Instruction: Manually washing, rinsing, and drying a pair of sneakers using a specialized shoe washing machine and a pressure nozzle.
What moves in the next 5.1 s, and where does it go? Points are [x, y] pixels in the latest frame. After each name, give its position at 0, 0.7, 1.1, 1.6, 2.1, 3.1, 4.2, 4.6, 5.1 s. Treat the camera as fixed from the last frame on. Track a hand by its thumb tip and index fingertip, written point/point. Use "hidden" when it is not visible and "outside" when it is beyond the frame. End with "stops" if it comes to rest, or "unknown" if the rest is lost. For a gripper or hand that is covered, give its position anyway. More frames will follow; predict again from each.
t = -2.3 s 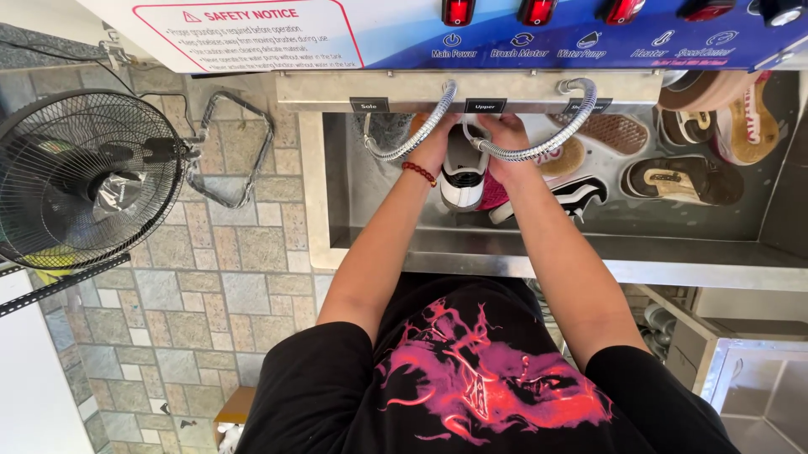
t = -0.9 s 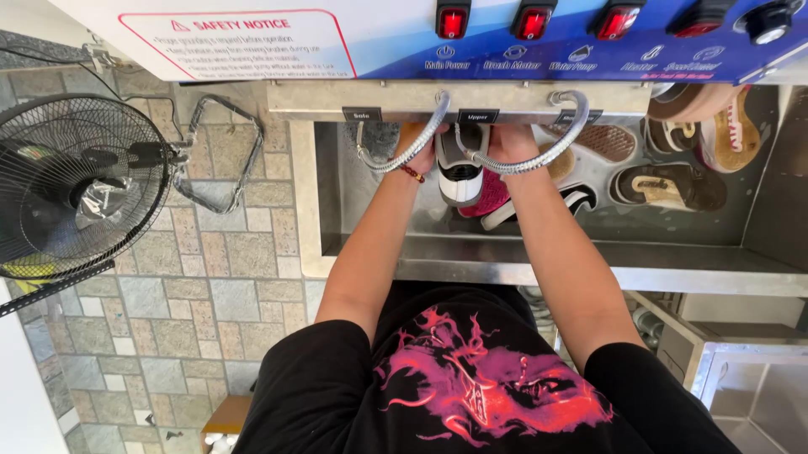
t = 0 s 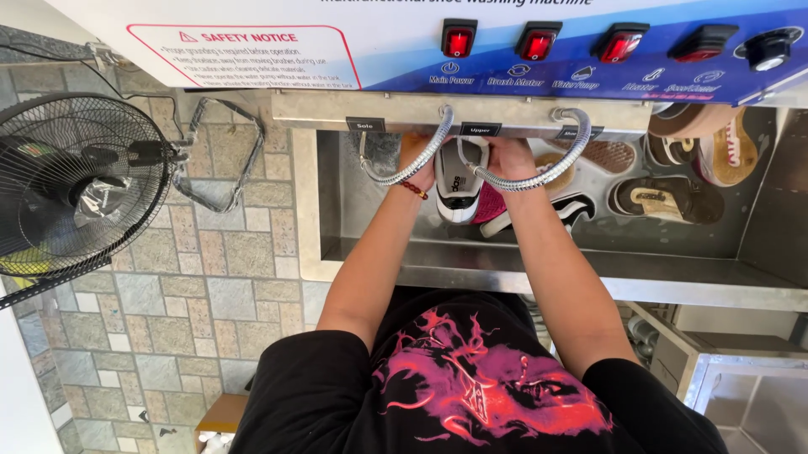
left hand: [450, 134]/[443, 113] [451, 135]/[445, 131] [454, 136]/[451, 133] [452, 128]/[456, 128] [450, 124]/[454, 126] [451, 139]/[453, 132] [445, 119]/[441, 106] [440, 119]/[434, 95] [437, 121]/[435, 99]
right hand: [484, 127]/[485, 109] [478, 134]/[481, 123] [477, 136]/[478, 130] [486, 128]/[485, 118] [486, 126]/[487, 117] [483, 138]/[481, 132] [483, 121]/[483, 111] stops

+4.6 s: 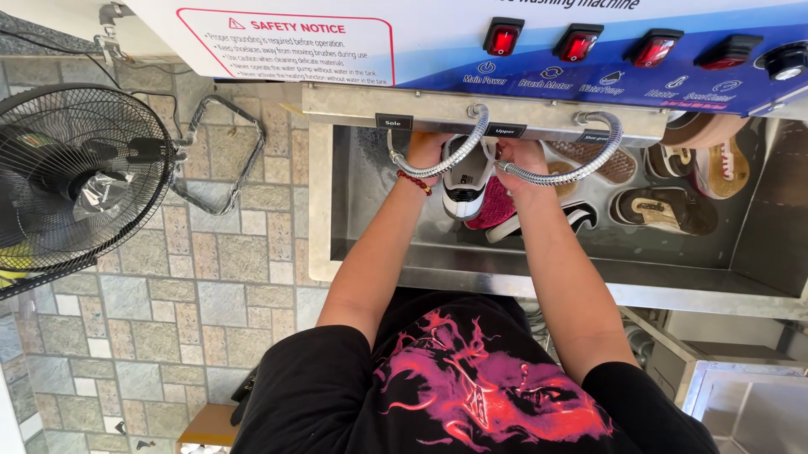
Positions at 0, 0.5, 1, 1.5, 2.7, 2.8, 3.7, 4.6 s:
white sneaker with black stripes: [467, 161] [465, 164] [460, 165] [462, 168] [450, 185] [451, 184] [455, 179] [457, 178]
left hand: [455, 128]/[449, 104] [452, 130]/[450, 109] [450, 134]/[450, 115] [447, 164]/[447, 156] [437, 196]/[442, 198] [439, 201]/[445, 195] [443, 209]/[451, 198] [449, 212]/[448, 188]
right hand: [500, 129]/[500, 122] [497, 135]/[498, 122] [495, 137]/[494, 128] [496, 138]/[496, 133] [480, 174]/[491, 174] [458, 187]/[462, 178] [451, 188]/[455, 184] [453, 185]/[459, 185]

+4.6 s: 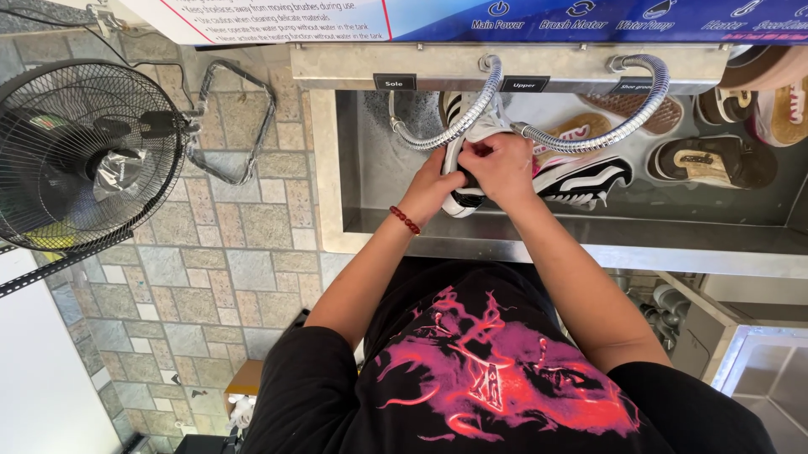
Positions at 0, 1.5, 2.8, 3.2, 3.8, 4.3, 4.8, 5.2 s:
white sneaker with black stripes: [470, 139] [425, 169] [527, 154] [588, 165] [728, 227] [761, 313] [776, 448] outside
left hand: [461, 177]/[461, 150] [403, 186]/[418, 165] [464, 173]/[477, 165] [522, 161]/[531, 150] [608, 229]/[633, 161] [644, 271]/[686, 226] [747, 378]/[756, 374] outside
right hand: [464, 148]/[471, 147] [525, 174]/[518, 172] [575, 167]/[547, 159] [600, 216]/[617, 178] [701, 274]/[709, 206] [712, 348]/[752, 283] outside/[767, 426] outside

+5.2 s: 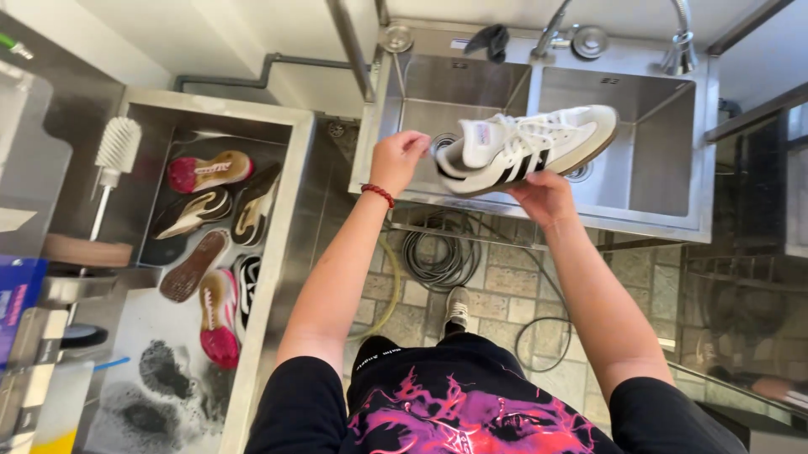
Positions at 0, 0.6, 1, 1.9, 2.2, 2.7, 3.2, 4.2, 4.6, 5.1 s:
white sneaker with black stripes: [528, 149] [504, 91] [474, 85] [520, 92] [479, 109] [432, 118] [422, 133] [433, 145] [431, 145] [440, 166]
left hand: [425, 141]/[426, 140] [364, 184]/[358, 176] [363, 178]/[357, 168] [394, 207]/[389, 198] [415, 148]/[399, 125] [423, 89]/[414, 89] [389, 101]/[380, 99] [425, 194]/[416, 185] [422, 237]/[424, 233] [416, 192]/[444, 180]
right hand: [531, 177]/[518, 146] [506, 118]/[527, 67] [485, 116]/[459, 58] [539, 98]/[517, 86] [518, 90]/[472, 87] [470, 85]/[415, 98] [452, 89]/[408, 105] [472, 112]/[418, 131] [479, 121]/[419, 134] [499, 141]/[460, 144]

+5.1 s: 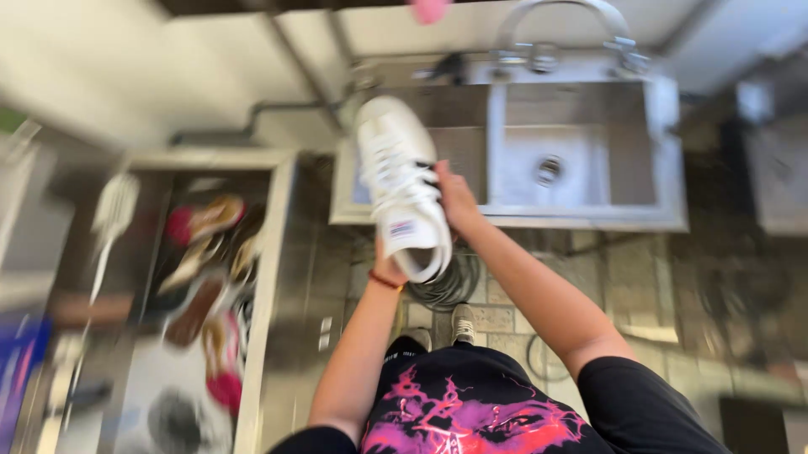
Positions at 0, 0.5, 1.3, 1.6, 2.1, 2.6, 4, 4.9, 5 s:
white sneaker with black stripes: [404, 187] [491, 220] outside outside outside outside outside outside outside
left hand: [384, 213]/[410, 200] [469, 220]/[503, 237] outside outside outside outside outside/[779, 150] outside outside
right hand: [454, 157]/[422, 165] [641, 377]/[638, 366] outside outside outside outside outside outside outside

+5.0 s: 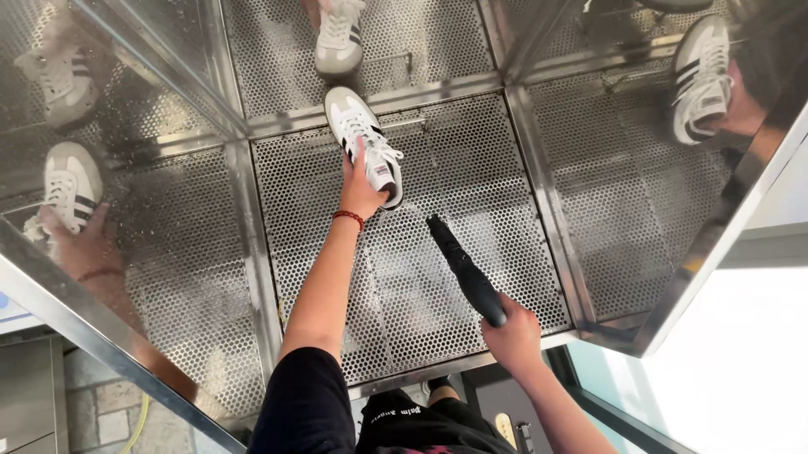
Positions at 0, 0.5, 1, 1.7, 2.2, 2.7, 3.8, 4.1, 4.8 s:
black pressure spray gun with yellow trigger: [468, 274] [459, 281] [449, 287] [451, 304] [429, 310] [438, 347] outside outside outside
left hand: [386, 185]/[352, 135] [373, 161]/[368, 136] [379, 166]/[369, 148] [425, 265]/[456, 283] [420, 268]/[428, 288] [430, 310]/[444, 334] [435, 404]/[438, 402] [435, 435]/[436, 428] [340, 453]/[360, 447]
right hand: [487, 318]/[492, 301] [483, 325]/[485, 308] [474, 327]/[476, 313] [476, 347]/[480, 336] [450, 358]/[452, 339] [454, 397]/[458, 389] outside outside outside

